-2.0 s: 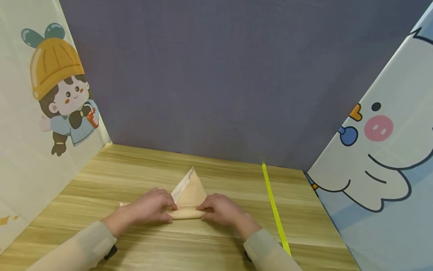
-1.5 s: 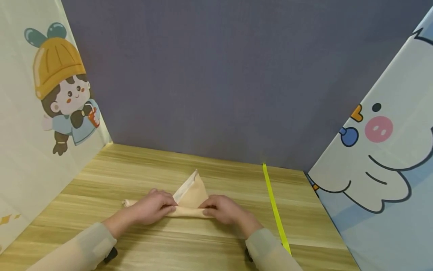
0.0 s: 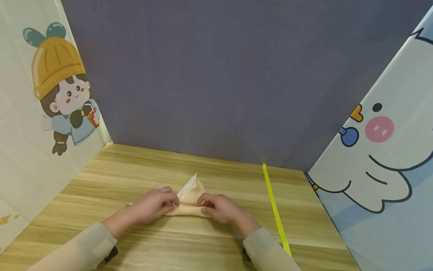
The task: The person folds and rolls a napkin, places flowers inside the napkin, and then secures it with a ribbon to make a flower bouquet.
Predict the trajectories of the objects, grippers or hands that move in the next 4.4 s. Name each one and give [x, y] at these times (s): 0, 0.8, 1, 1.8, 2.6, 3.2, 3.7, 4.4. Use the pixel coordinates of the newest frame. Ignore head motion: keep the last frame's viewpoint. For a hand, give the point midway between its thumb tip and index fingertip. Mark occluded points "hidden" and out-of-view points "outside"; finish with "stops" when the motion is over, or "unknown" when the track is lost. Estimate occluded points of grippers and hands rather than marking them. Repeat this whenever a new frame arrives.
left hand: [177, 209] [179, 214] [181, 210] [181, 212] [181, 214] [183, 212] stops
right hand: [200, 211] [201, 218] [201, 215] [202, 217] [202, 220] [202, 212] stops

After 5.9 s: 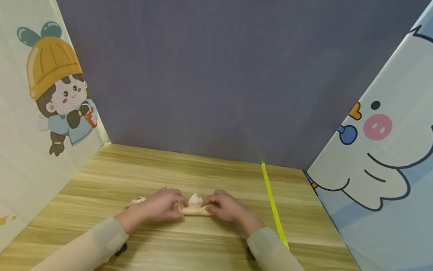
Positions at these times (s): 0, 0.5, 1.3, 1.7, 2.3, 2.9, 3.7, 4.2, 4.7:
peach cloth napkin: [192, 209] [192, 210] [193, 212] [193, 211] [194, 209] [194, 208] [194, 204] [196, 204] [201, 204]
left hand: [187, 213] [188, 213] [188, 214] [189, 211] [190, 211] [191, 209] [195, 207] [198, 206] [202, 205]
right hand: [205, 210] [204, 215] [204, 213] [204, 212] [204, 209] [204, 212] [201, 218] [200, 221] [205, 220]

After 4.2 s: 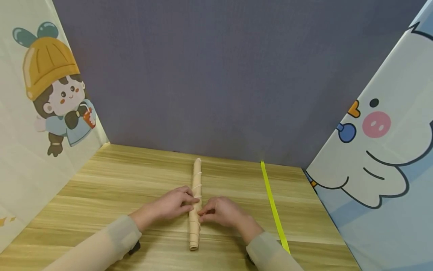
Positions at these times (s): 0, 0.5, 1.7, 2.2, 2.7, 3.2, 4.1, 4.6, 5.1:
peach cloth napkin: [196, 204] [200, 204] [208, 202] stops
left hand: [197, 206] [201, 205] [208, 208] [206, 210] stops
right hand: [200, 220] [204, 220] [212, 217] [210, 210] [210, 211] [210, 210] [256, 197] [279, 206] [279, 217]

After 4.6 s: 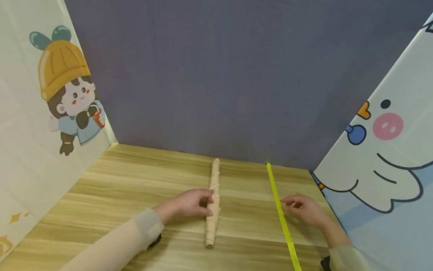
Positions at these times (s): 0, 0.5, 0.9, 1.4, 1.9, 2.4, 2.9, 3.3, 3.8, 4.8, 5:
yellow ribbon: [279, 209] [279, 209] [280, 211] [269, 204] [249, 186] [236, 177] [222, 170] [213, 173] [207, 175] stops
right hand: [285, 208] [285, 219] [283, 217] [271, 205] [252, 185] [240, 175] [226, 167] [216, 170] [220, 177] [265, 219] [263, 219]

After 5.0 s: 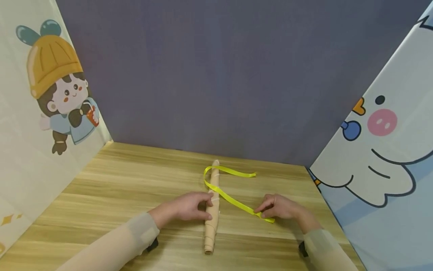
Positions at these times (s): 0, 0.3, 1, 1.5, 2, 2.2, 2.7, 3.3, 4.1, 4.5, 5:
yellow ribbon: [205, 175] [203, 175] [202, 178] [198, 180] [199, 179] [199, 179] [199, 179] [201, 176] [203, 169] [208, 163] [207, 167]
right hand: [260, 216] [255, 209] [213, 171] [190, 165] [196, 170] [211, 167] [224, 167] [222, 166] [223, 168] [225, 163] [228, 168]

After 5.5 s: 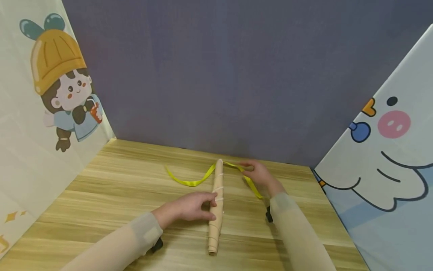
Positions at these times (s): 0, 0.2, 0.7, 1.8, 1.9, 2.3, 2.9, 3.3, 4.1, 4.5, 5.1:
yellow ribbon: [212, 168] [213, 168] [213, 168] [213, 172] [213, 172] [214, 172] [226, 170] stops
right hand: [243, 169] [249, 175] [254, 184] [243, 168] [237, 167] [228, 167] [234, 171] [237, 171] [227, 165] [227, 169] [234, 167]

